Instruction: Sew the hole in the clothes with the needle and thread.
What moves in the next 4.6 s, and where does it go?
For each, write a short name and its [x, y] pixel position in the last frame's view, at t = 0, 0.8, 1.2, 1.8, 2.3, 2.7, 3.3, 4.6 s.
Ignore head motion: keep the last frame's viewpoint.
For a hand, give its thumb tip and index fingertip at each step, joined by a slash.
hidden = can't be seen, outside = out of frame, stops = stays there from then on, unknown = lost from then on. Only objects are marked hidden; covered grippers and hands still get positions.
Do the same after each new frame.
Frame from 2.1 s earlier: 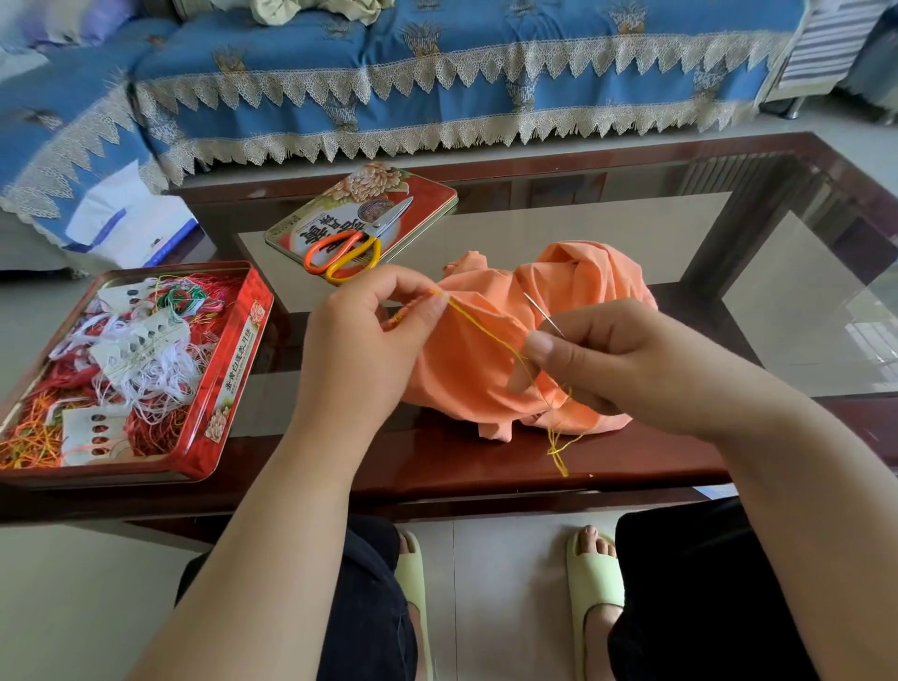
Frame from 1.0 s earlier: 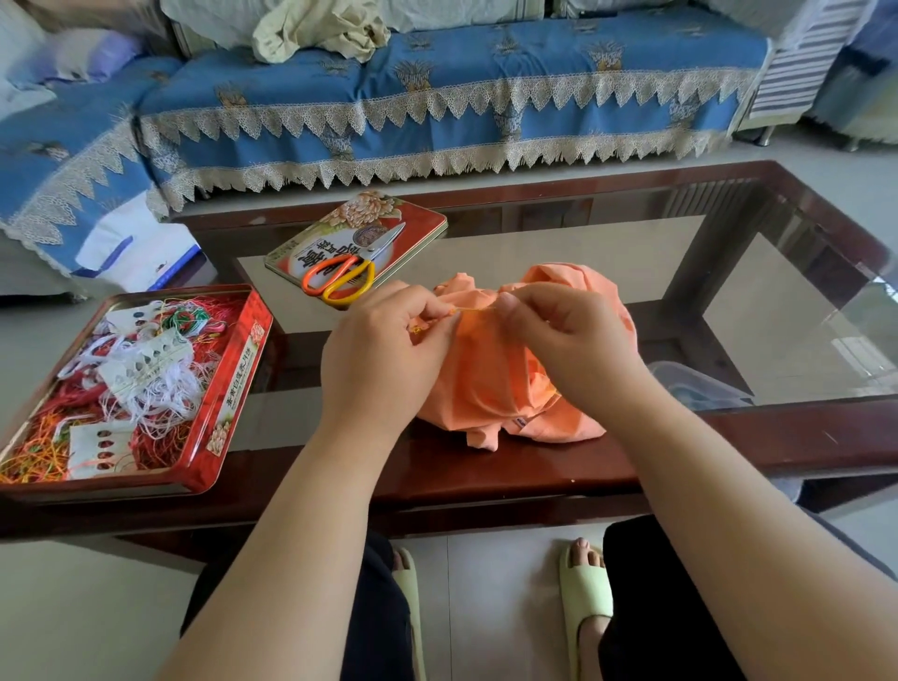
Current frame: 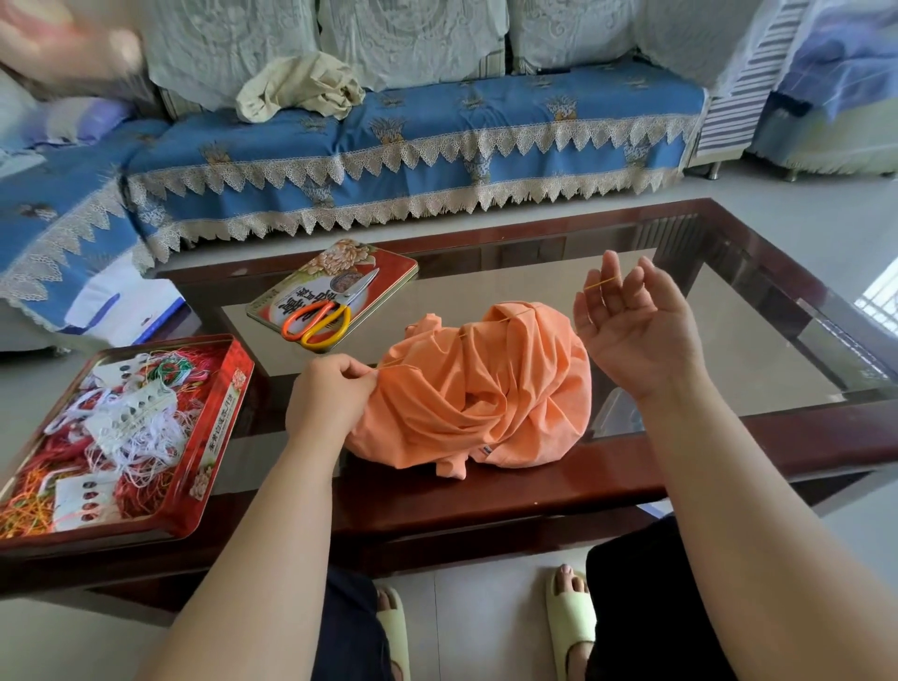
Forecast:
orange garment: [477, 389] [472, 389] [471, 361] [430, 391] [428, 394] [454, 402] [475, 397] [526, 389]
sewing needle with yellow thread: [606, 284] [610, 281] [435, 413] [438, 325] [443, 312] [529, 267] [566, 306] [618, 200]
left hand: [373, 366]/[372, 378] [378, 369]/[378, 373] [385, 357]/[387, 356] [376, 372]/[378, 367] [383, 393]/[379, 366] [423, 439]/[438, 385] [446, 416]/[455, 390] [516, 399]/[513, 377]
right hand: [629, 260]/[634, 274] [609, 270]/[598, 262] [437, 405]/[417, 406] [439, 355]/[423, 372] [452, 337]/[443, 346] [523, 282]/[511, 298] [569, 310]/[550, 323] [620, 216]/[610, 224]

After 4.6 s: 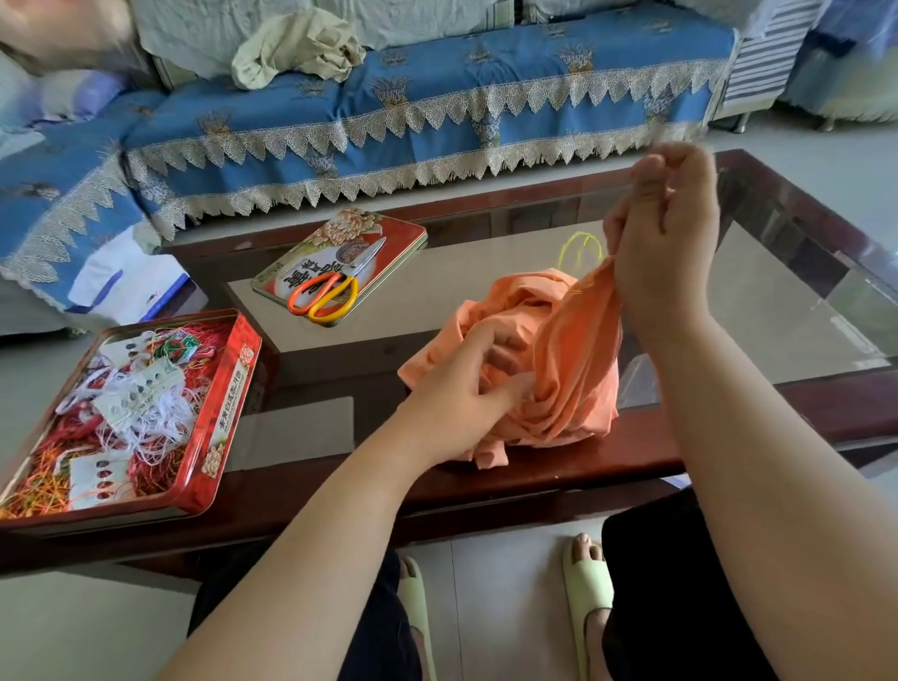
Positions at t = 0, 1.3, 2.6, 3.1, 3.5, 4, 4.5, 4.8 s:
orange garment: [547, 358] [530, 381] [519, 376] [496, 387] [511, 390] [527, 385] [517, 380] [500, 378]
sewing needle with yellow thread: [654, 140] [623, 167] [576, 195] [534, 250] [561, 173] [578, 190] [545, 207] [501, 294]
left hand: [537, 369]/[533, 346] [518, 330]/[512, 308] [494, 305]/[463, 317] [473, 324]/[479, 301] [551, 352]/[527, 341] [556, 317]/[562, 323] [519, 307]/[521, 324] [481, 290]/[486, 296]
right hand: [654, 161]/[644, 170] [631, 190]/[624, 200] [592, 211]/[589, 218] [530, 254]/[526, 256] [572, 203]/[569, 214] [586, 214]/[575, 229] [566, 237]/[548, 240] [510, 290]/[516, 307]

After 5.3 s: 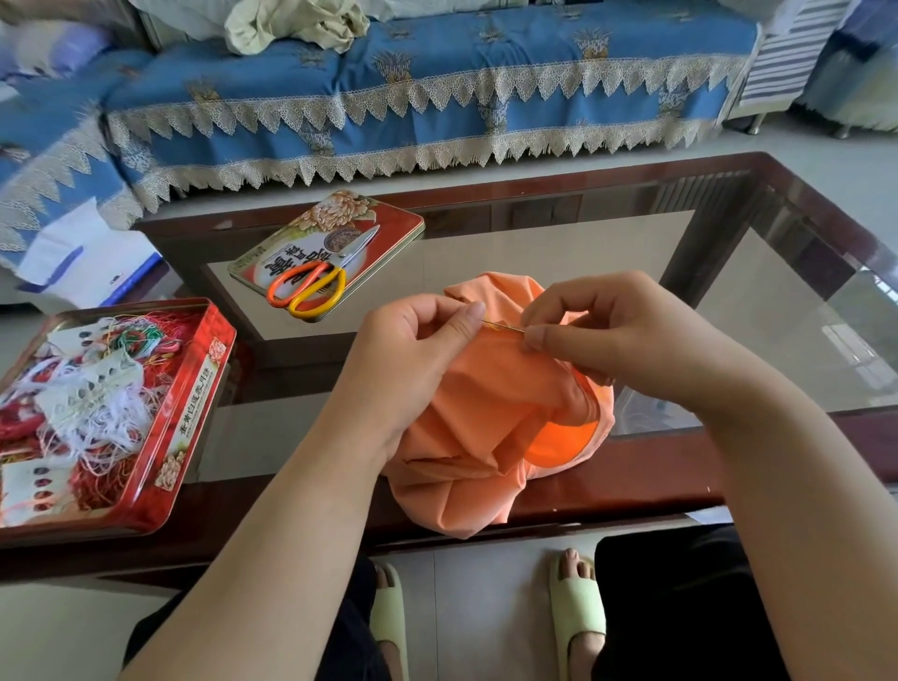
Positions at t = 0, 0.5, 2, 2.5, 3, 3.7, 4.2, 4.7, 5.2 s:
sewing needle with yellow thread: [505, 327] [514, 331] [481, 304] [494, 308] [480, 299] [511, 322] [509, 307] [517, 265] [513, 267]
left hand: [480, 299]/[482, 314] [480, 297]/[481, 322] [481, 300]/[486, 293] [488, 299]/[495, 293] [475, 296]/[484, 296] [505, 327]/[511, 323] [511, 317]/[517, 315] [503, 299]/[502, 290] [499, 308]/[508, 304]
right hand: [523, 332]/[521, 342] [542, 345]/[534, 354] [480, 299]/[506, 331] [485, 312]/[497, 348] [563, 282]/[566, 278] [568, 273]/[542, 273] [583, 233]/[549, 268] [565, 252]/[530, 280] [561, 336]/[491, 306]

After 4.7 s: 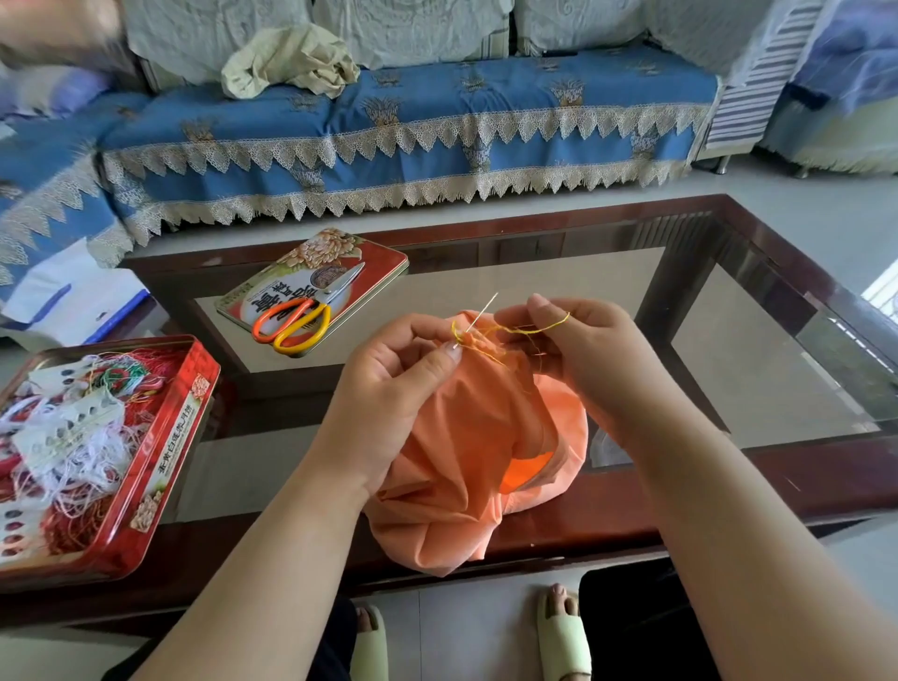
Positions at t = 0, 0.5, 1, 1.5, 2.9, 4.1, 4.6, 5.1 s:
orange garment: [474, 438] [472, 441] [482, 443] [471, 443] [488, 450] [495, 426] [480, 448] [478, 448]
sewing needle with yellow thread: [483, 312] [481, 312] [493, 274] [548, 256] [564, 222] [325, 552] [533, 326] [623, 335]
left hand: [471, 343]/[470, 334] [469, 349]/[477, 346] [475, 356]/[486, 360] [486, 389]/[494, 388] [506, 420]/[514, 413] [486, 366]/[497, 368] [484, 371]/[476, 368] [458, 370]/[446, 380]
right hand: [531, 296]/[498, 323] [523, 378]/[462, 347] [484, 274]/[478, 305] [533, 235]/[536, 250] [561, 243]/[563, 267] [340, 568]/[348, 605] [531, 346]/[526, 394] [606, 367]/[601, 428]

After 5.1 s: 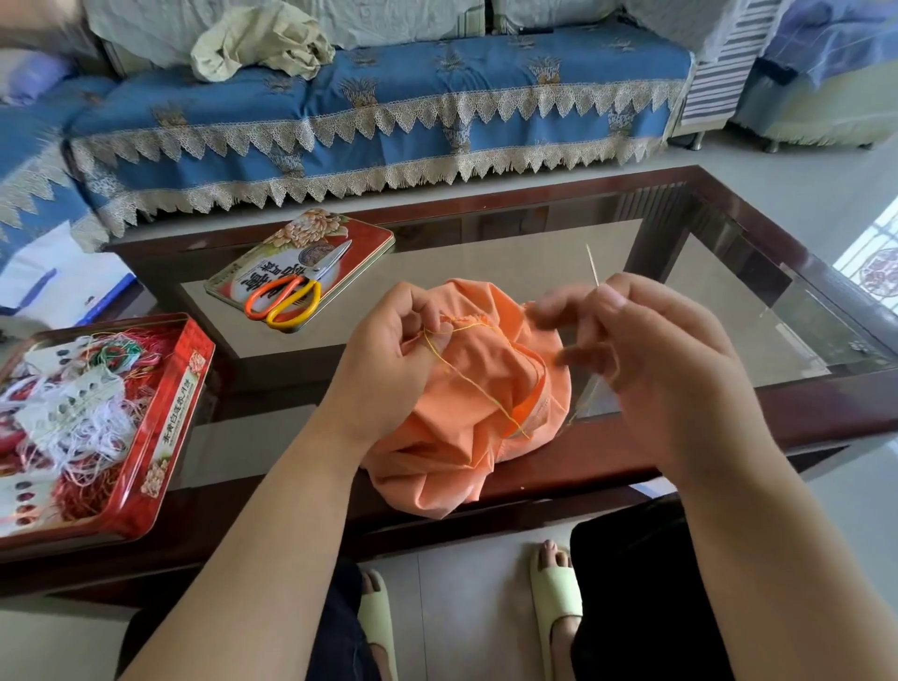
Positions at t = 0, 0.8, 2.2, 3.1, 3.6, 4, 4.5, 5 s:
orange garment: [470, 393] [471, 405] [477, 411] [485, 396] [468, 406] [472, 403] [464, 412] [475, 401]
sewing needle with yellow thread: [593, 267] [501, 382] [494, 362] [495, 317] [510, 249] [519, 223] [454, 228] [506, 225]
left hand: [448, 324]/[438, 332] [486, 367]/[493, 339] [481, 343]/[485, 340] [483, 336]/[484, 334] [496, 356]/[503, 352] [499, 365]/[507, 361] [500, 374]/[506, 373] [487, 367]/[506, 359]
right hand: [580, 299]/[577, 348] [503, 396]/[508, 428] [488, 374]/[503, 412] [583, 258]/[557, 295] [499, 238]/[491, 286] [516, 229]/[508, 264] [462, 239]/[472, 273] [515, 226]/[504, 267]

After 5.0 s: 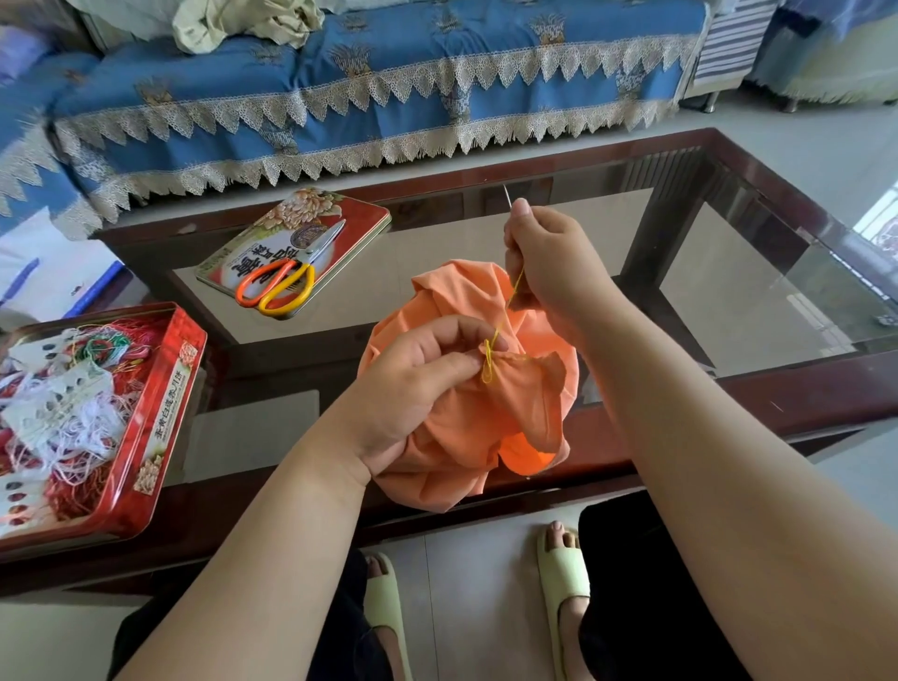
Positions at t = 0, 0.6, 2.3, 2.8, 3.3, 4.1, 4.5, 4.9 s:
orange garment: [477, 393] [487, 392] [480, 382] [476, 407] [454, 396] [464, 394] [469, 395] [472, 391]
sewing needle with yellow thread: [508, 198] [509, 200] [558, 173] [434, 242] [423, 349] [482, 297] [493, 362] [495, 349]
left hand: [489, 356]/[510, 347] [514, 362]/[502, 339] [523, 396]/[531, 404] [507, 394]/[509, 379] [479, 346]/[478, 336] [482, 354]/[488, 351] [481, 357]/[481, 360] [472, 343]/[473, 352]
right hand: [518, 199]/[506, 245] [518, 202]/[503, 247] [564, 186]/[551, 225] [424, 261]/[426, 271] [445, 333]/[446, 361] [487, 307]/[484, 325] [503, 363]/[509, 369] [511, 351]/[514, 361]

